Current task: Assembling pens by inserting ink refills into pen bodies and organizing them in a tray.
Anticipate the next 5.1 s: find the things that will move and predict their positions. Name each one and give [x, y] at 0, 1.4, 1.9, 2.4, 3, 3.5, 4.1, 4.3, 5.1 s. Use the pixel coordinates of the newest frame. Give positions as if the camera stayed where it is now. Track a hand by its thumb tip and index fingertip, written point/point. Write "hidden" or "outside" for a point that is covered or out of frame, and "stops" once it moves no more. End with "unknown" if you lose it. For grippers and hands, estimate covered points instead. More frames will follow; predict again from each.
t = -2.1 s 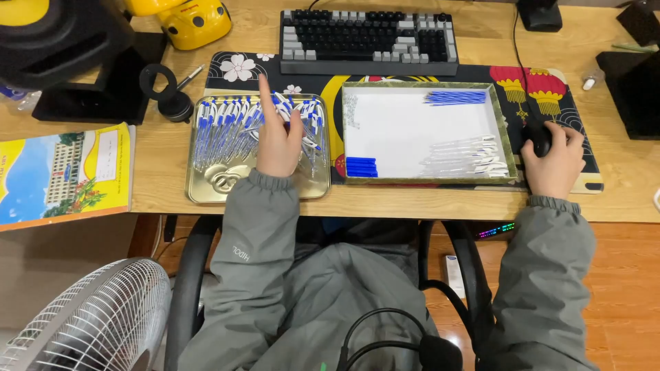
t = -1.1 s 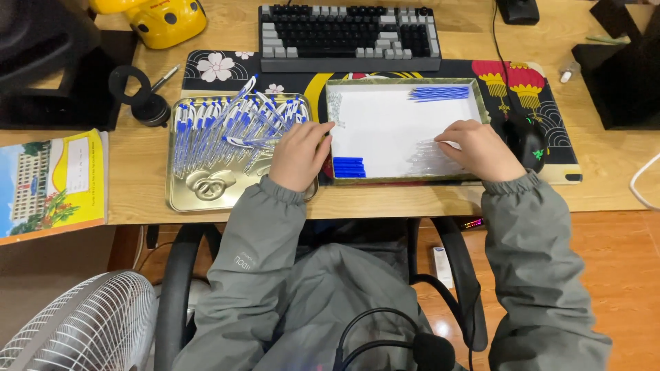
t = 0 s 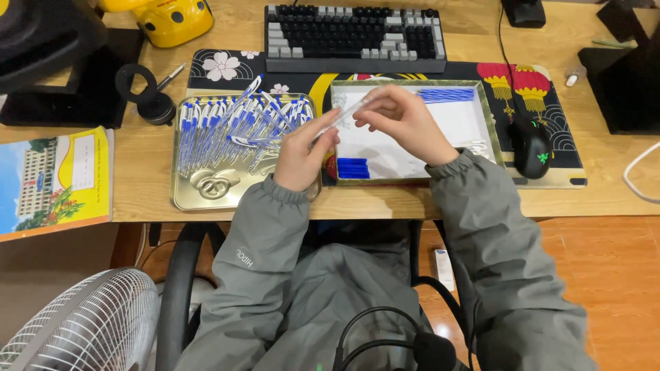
clear pen barrel with white clip: [345, 114] [314, 130] [328, 126] [325, 132] [328, 130] stops
left hand: [334, 132]/[340, 109] [325, 128]/[323, 119] [326, 126]/[336, 110] [338, 134]/[335, 120] [337, 134]/[335, 123] [340, 134]/[339, 124] stops
right hand: [363, 117]/[363, 102] [346, 149]/[347, 143] [340, 149]/[342, 143] [352, 122]/[346, 114] [351, 124]/[345, 114] [436, 134]/[435, 136] [442, 98]/[439, 95] [439, 103]/[440, 98] [410, 99]/[404, 90]

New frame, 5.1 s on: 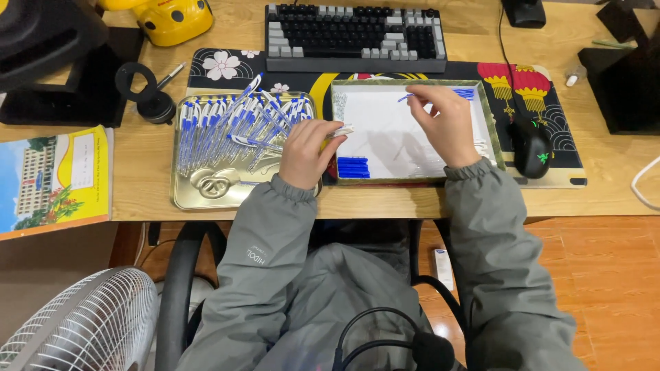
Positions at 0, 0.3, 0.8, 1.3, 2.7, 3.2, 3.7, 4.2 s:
thin blue ink refill: [415, 94] [405, 104] [380, 116] [361, 126] hidden hidden hidden hidden
blue pen plunger: hidden hidden hidden hidden [357, 141] [366, 116] [361, 121] [372, 130]
right hand: [413, 99]/[407, 90] [395, 112]/[392, 108] [381, 116]/[373, 117] [356, 130]/[348, 120] [350, 141]/[347, 136] [356, 122]/[347, 117] [362, 124]/[353, 114] [370, 131]/[364, 123]

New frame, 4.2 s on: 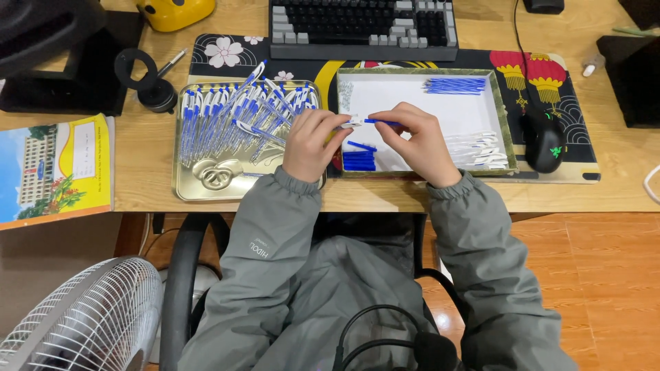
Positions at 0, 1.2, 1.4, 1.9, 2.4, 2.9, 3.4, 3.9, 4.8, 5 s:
clear pen barrel with white clip: [342, 124] [345, 124] [342, 126] [344, 126] [346, 125] [344, 125] [350, 124] [354, 128] [361, 127] [349, 125]
blue pen plunger: [379, 122] [374, 120] [369, 118] [359, 121] [359, 123] [357, 122] [360, 119] hidden hidden [358, 120]
right hand: [377, 123]/[371, 115] [374, 122]/[378, 86] [382, 135]/[382, 107] [368, 145]/[362, 112] [381, 139]/[366, 119] [395, 128]/[379, 117] [372, 117]/[364, 95] [343, 132]/[350, 90] [350, 130]/[356, 84] [364, 121]/[367, 84]

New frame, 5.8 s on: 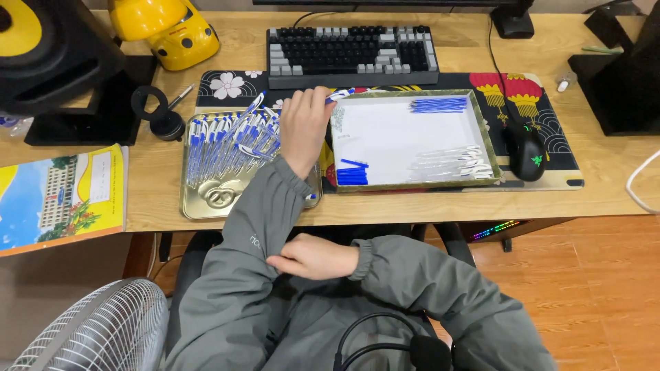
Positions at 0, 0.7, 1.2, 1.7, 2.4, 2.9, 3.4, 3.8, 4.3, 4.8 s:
clear pen barrel with white clip: [330, 98] [314, 77] [304, 62] [272, 191] stops
blue pen plunger: [348, 92] [327, 71] [313, 55] [309, 195] stops
left hand: [335, 103]/[327, 95] [285, 0]/outside [303, 76]/[292, 77] [277, 133]/[271, 122] [341, 156]/[343, 154] [340, 156]/[342, 157] [341, 158]/[343, 158] [410, 201]/[406, 200] [500, 256]/[481, 242] [494, 299]/[492, 304]
right hand: [270, 259]/[292, 272] [249, 257]/[256, 269] [263, 315]/[263, 316] [311, 213]/[310, 217] [431, 119]/[430, 111] [407, 149]/[410, 149] [424, 146]/[424, 146] [390, 110]/[394, 106] [437, 33]/[436, 26] [456, 6]/[460, 10]

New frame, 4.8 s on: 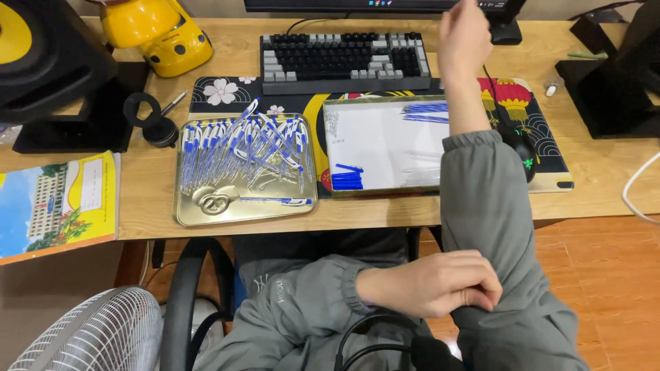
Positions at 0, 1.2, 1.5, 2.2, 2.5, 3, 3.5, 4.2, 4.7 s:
clear pen barrel with white clip: hidden [303, 97] [307, 105] [334, 134] [335, 137] [335, 135] [332, 135] [330, 128] [328, 133]
small metal spring: hidden hidden hidden [380, 118] [369, 127] [367, 127] hidden hidden hidden
left hand: [491, 302]/[489, 307] [310, 107]/[307, 104] [313, 110]/[314, 103] [332, 142]/[338, 128] [331, 142]/[339, 132] [331, 142]/[338, 131] [332, 140]/[340, 129] [329, 134]/[335, 125] [330, 142]/[334, 130]
right hand: [448, 13]/[452, 17] [344, 138]/[341, 133] [349, 145]/[341, 138] [389, 124]/[384, 95] [378, 132]/[364, 104] [378, 131]/[360, 109] [396, 102]/[390, 93] [437, 114]/[439, 109] [417, 107]/[411, 100]

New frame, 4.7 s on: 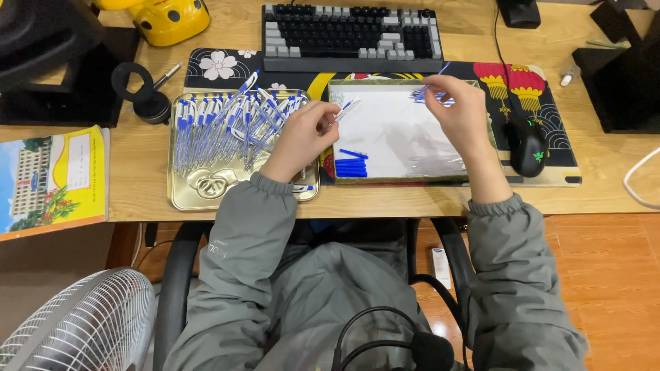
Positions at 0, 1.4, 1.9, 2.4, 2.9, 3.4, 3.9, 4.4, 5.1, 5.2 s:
blue pen plunger: hidden hidden hidden hidden [352, 150] [368, 142] [386, 93] [381, 96] stops
right hand: [430, 92]/[424, 85] [357, 140]/[354, 131] [364, 148]/[365, 139] [360, 158]/[354, 147] [355, 155]/[352, 149] [377, 142]/[369, 137] [378, 104]/[380, 97] [371, 107]/[374, 101] [391, 101]/[395, 76] [389, 103]/[388, 79]

